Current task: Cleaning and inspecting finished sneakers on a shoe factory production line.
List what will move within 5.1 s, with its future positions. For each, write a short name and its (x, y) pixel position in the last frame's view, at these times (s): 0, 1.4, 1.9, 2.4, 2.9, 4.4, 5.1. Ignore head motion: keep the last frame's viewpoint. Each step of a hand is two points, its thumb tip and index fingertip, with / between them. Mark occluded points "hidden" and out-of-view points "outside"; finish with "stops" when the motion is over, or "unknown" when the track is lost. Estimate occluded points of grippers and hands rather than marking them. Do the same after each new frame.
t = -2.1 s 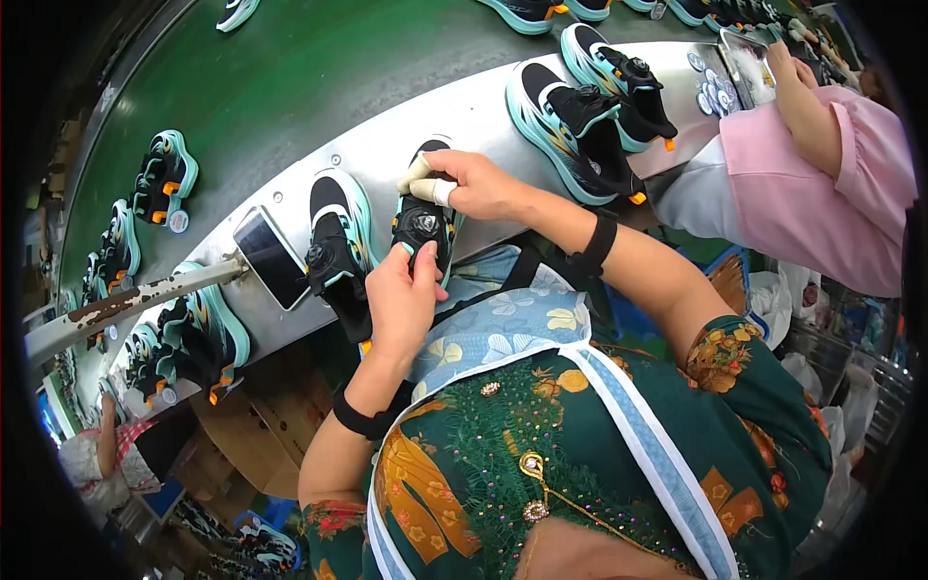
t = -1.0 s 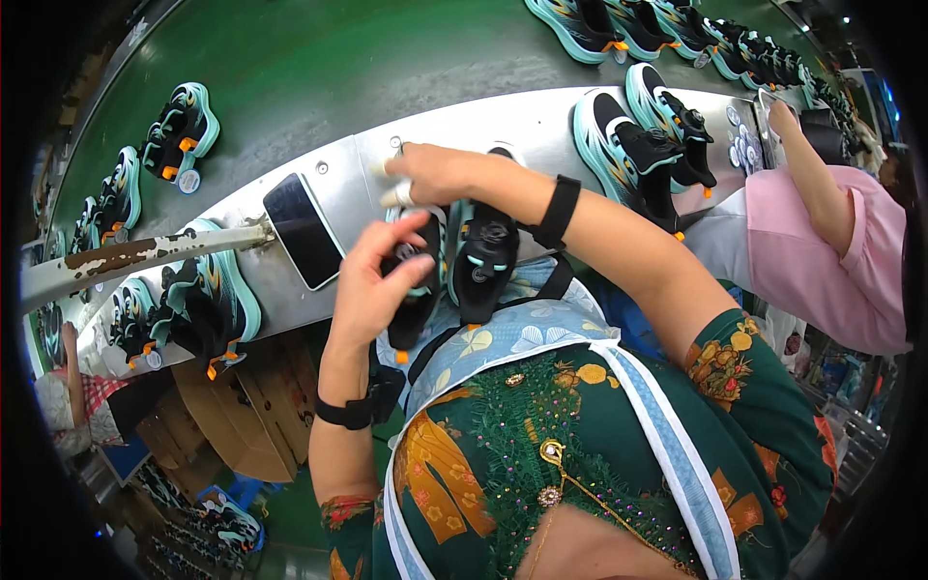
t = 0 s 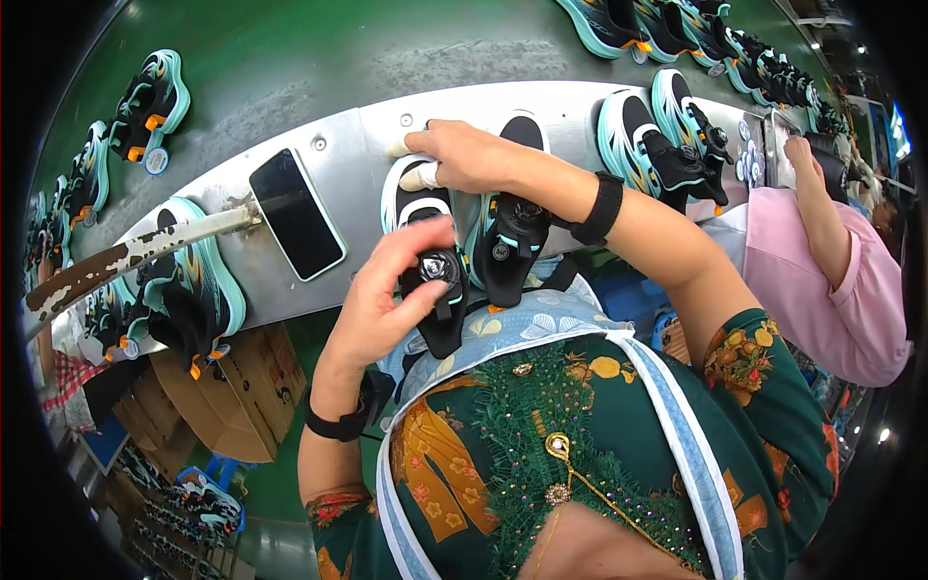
black and mint sneaker: (428, 254) (414, 246) (424, 243) (429, 266) (432, 208) (255, 78) (255, 78)
black and mint sneaker: (513, 225) (513, 225) (513, 225) (513, 225) (528, 215) (312, 5) (312, 5)
black and mint sneaker: (660, 29) (660, 29) (660, 29) (660, 29) (660, 29) (514, 215) (525, 219)
left hand: (458, 298)/(457, 254) (464, 325)/(399, 227) (453, 280)/(406, 216) (438, 350)/(420, 314) (463, 265)/(459, 244) (462, 222)/(448, 222) (425, 212)/(429, 204)
right hand: (405, 184)/(392, 154) (426, 291)/(405, 259) (442, 282)/(430, 250) (597, 158)/(583, 135) (539, 207)/(530, 163) (518, 219)/(471, 194) (520, 172)/(487, 144)

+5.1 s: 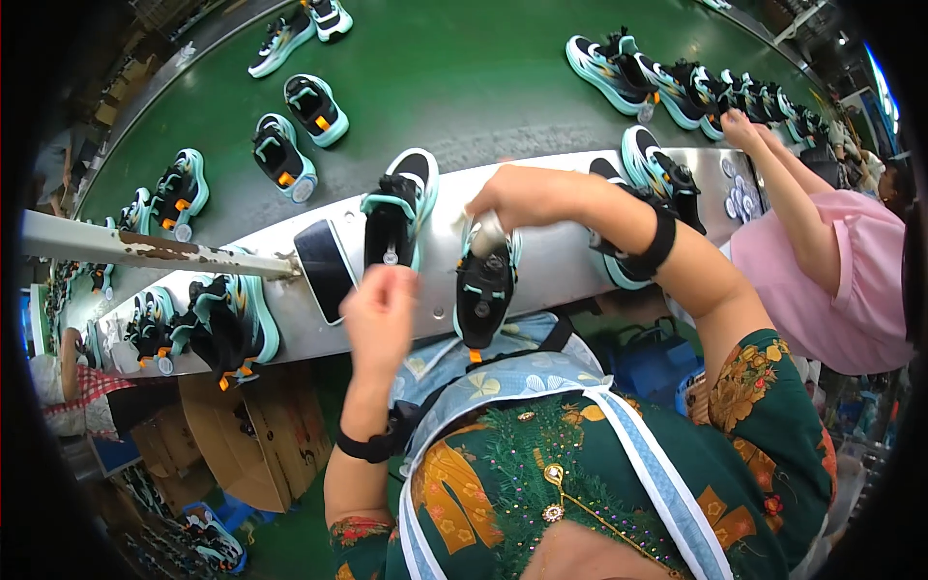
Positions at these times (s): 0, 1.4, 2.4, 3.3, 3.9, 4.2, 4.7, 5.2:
black and mint sneaker: (397, 215) (438, 276) (447, 289) (469, 291) (452, 279) stops
black and mint sneaker: (486, 275) (513, 300) (525, 295) (552, 297) (530, 284) (540, 279) (550, 275) (558, 275)
left hand: (407, 274)/(413, 270) (445, 305)/(448, 307) (454, 294)/(452, 273) (469, 298)/(488, 266) (505, 302)/(523, 314) (526, 302)/(540, 310) (539, 305)/(547, 315) (547, 307)/(554, 314)
right hand: (483, 239)/(457, 219) (454, 287)/(423, 268) (520, 296)/(531, 274) (545, 308)/(555, 292) (550, 294)/(520, 266) (557, 289)/(525, 262) (551, 297)/(537, 269) (548, 303)/(536, 282)

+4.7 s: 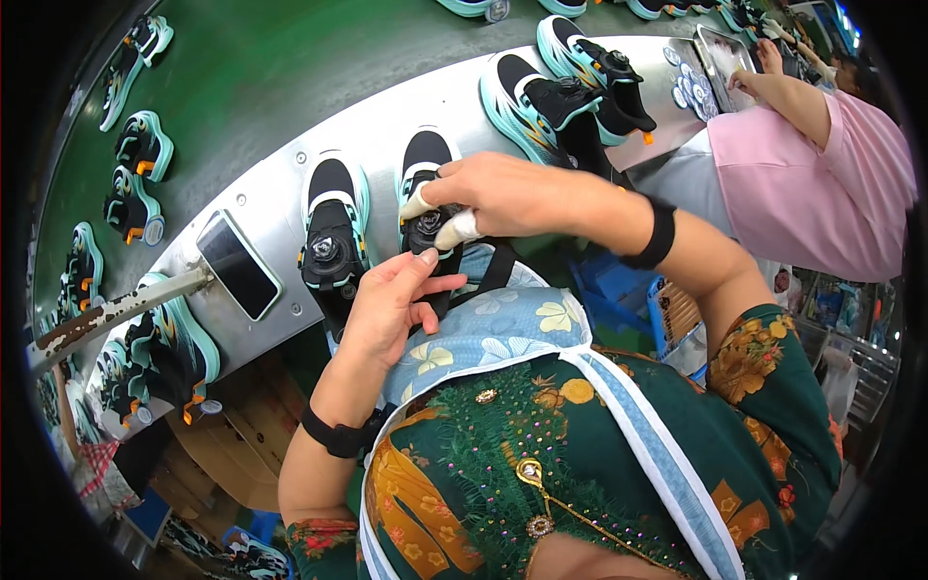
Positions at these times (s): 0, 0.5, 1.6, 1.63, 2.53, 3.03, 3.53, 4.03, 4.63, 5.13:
black and mint sneaker: (334, 244) (334, 244) (355, 256) (352, 255) (341, 255) (330, 231) (399, 175) (171, 95) (168, 110) (168, 110)
black and mint sneaker: (429, 217) (439, 214) (406, 203) (406, 203) (406, 203) (406, 203) (471, 166) (219, 79) stops
black and mint sneaker: (471, 6) (471, 6) (471, 6) (471, 6) (471, 6) (471, 6) (471, 6) (471, 6) (328, 168) (339, 167)
black and mint sneaker: hidden hidden outside outside outside outside outside outside (402, 154) (422, 177)
left hand: (429, 253)/(446, 261) (442, 252)/(457, 256) (362, 274)/(349, 220) (362, 275)/(354, 225) (352, 301)/(352, 220) (376, 314)/(317, 262) (493, 280)/(495, 235) (195, 97)/(195, 82) (304, 216)/(289, 187) (420, 245)/(437, 229)
right hand: (441, 241)/(417, 212) (438, 249)/(420, 226) (341, 206)/(315, 169) (338, 206)/(315, 169) (332, 206)/(315, 169) (369, 237)/(348, 205) (540, 8)/outside (479, 30)/outside (445, 272)/(400, 265) (446, 194)/(404, 179)

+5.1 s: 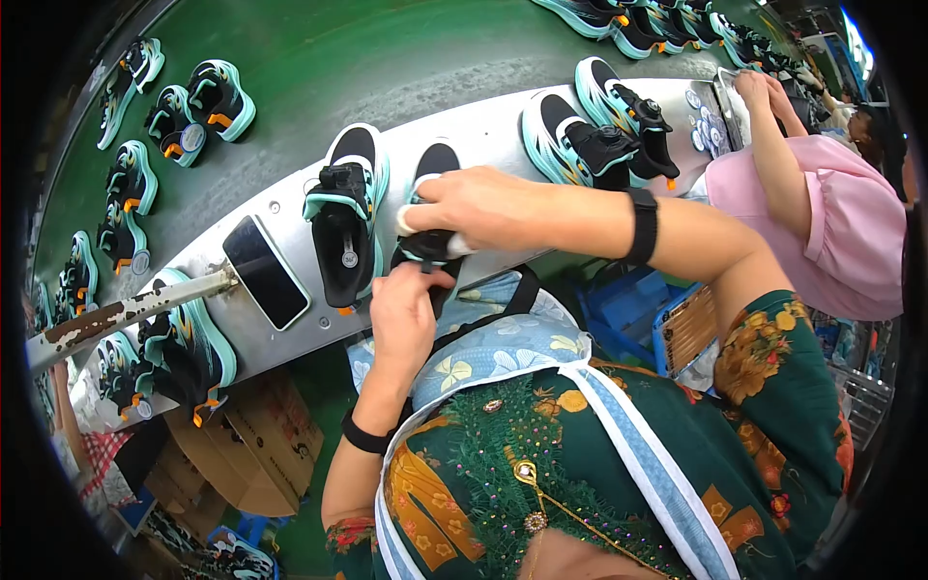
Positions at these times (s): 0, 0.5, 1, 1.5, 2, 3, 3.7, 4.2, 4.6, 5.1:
black and mint sneaker: (347, 215) (347, 215) (387, 240) (393, 227) (402, 223) (432, 215) (436, 208) (434, 218) (434, 229) (448, 234)
black and mint sneaker: (432, 225) (441, 232) (467, 245) (467, 245) (485, 221) (502, 219) (502, 212) (511, 209) stops
left hand: (427, 290)/(444, 275) (435, 272)/(433, 285) (348, 240)/(357, 246) (316, 231)/(317, 214) (414, 221)/(410, 187) (428, 209)/(418, 193) (505, 244)/(519, 250) (451, 217)/(438, 186) (451, 231)/(444, 209) (451, 242)/(451, 215)
right hand: (456, 241)/(414, 226) (470, 247)/(443, 216) (406, 236)/(368, 225) (445, 185)/(422, 145) (477, 250)/(469, 212) (489, 247)/(496, 212) (518, 231)/(506, 202) (421, 166)/(416, 124) (414, 193)/(390, 151) (417, 194)/(389, 155)

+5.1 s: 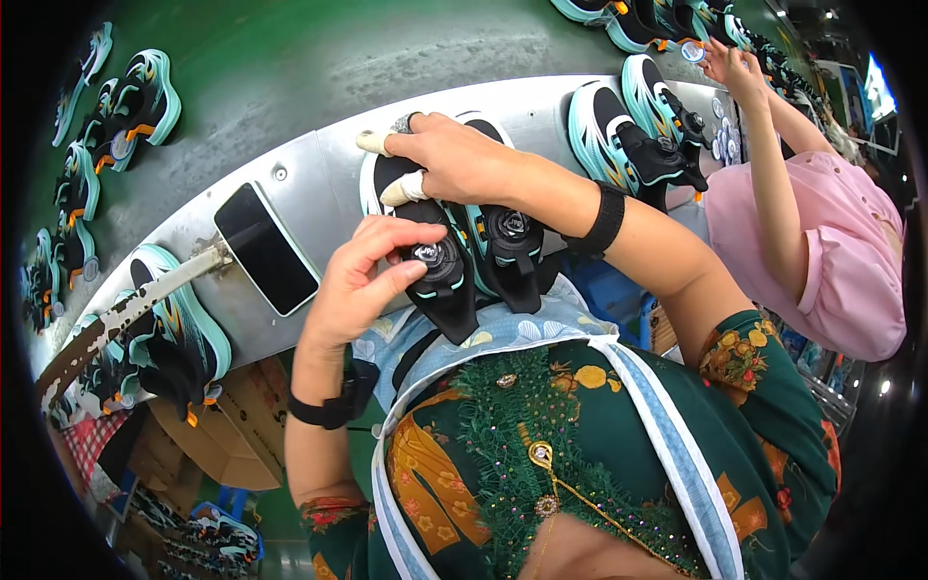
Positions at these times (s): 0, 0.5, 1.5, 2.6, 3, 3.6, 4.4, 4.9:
black and mint sneaker: (428, 254) (433, 247) (454, 265) (434, 246) (440, 234) (177, 57) (187, 102) (187, 102)
black and mint sneaker: (505, 225) (505, 225) (505, 225) (505, 225) (513, 216) (233, 18) (218, 40) (218, 40)
black and mint sneaker: hidden hidden (574, 28) (574, 28) (574, 28) outside (433, 184) (433, 184)
black and mint sneaker: hidden hidden (623, 27) (623, 27) (623, 27) outside (498, 218) (518, 235)
left hand: (430, 277)/(432, 240) (450, 272)/(438, 194) (409, 310)/(428, 307) (439, 287)/(470, 278) (491, 334)/(498, 289) (229, 57)/(220, 28) (480, 270)/(493, 244) (482, 245)/(479, 265)
right hand: (394, 193)/(362, 142) (404, 192)/(376, 142) (471, 288)/(427, 257) (452, 270)/(462, 246) (540, 249)/(512, 187) (548, 15)/outside (507, 214)/(444, 195) (507, 223)/(468, 211)

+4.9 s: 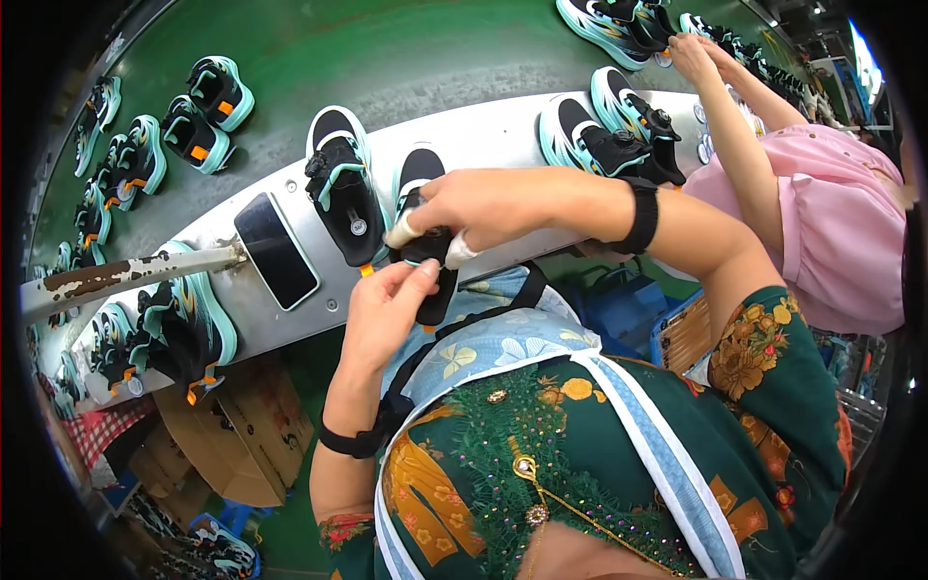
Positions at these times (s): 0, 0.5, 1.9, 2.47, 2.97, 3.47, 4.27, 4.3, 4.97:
black and mint sneaker: (344, 186) (344, 186) (344, 186) (424, 223) (438, 223) stops
black and mint sneaker: (425, 235) (464, 252) (464, 252) (521, 248) (540, 248) (549, 242) (557, 220) (557, 220) (559, 213)
left hand: (429, 266)/(433, 288) (333, 226)/(301, 208) (350, 247)/(350, 241) (445, 235)/(446, 194) (441, 232)/(449, 208) (500, 274)/(517, 282) (521, 252)/(539, 254) stops
right hand: (453, 244)/(413, 233) (370, 137)/(327, 106) (467, 212)/(435, 177) (494, 264)/(492, 230) (502, 267)/(511, 236) (531, 257)/(504, 220) (526, 244)/(521, 217) (524, 249)/(518, 222) (562, 239)/(526, 222)

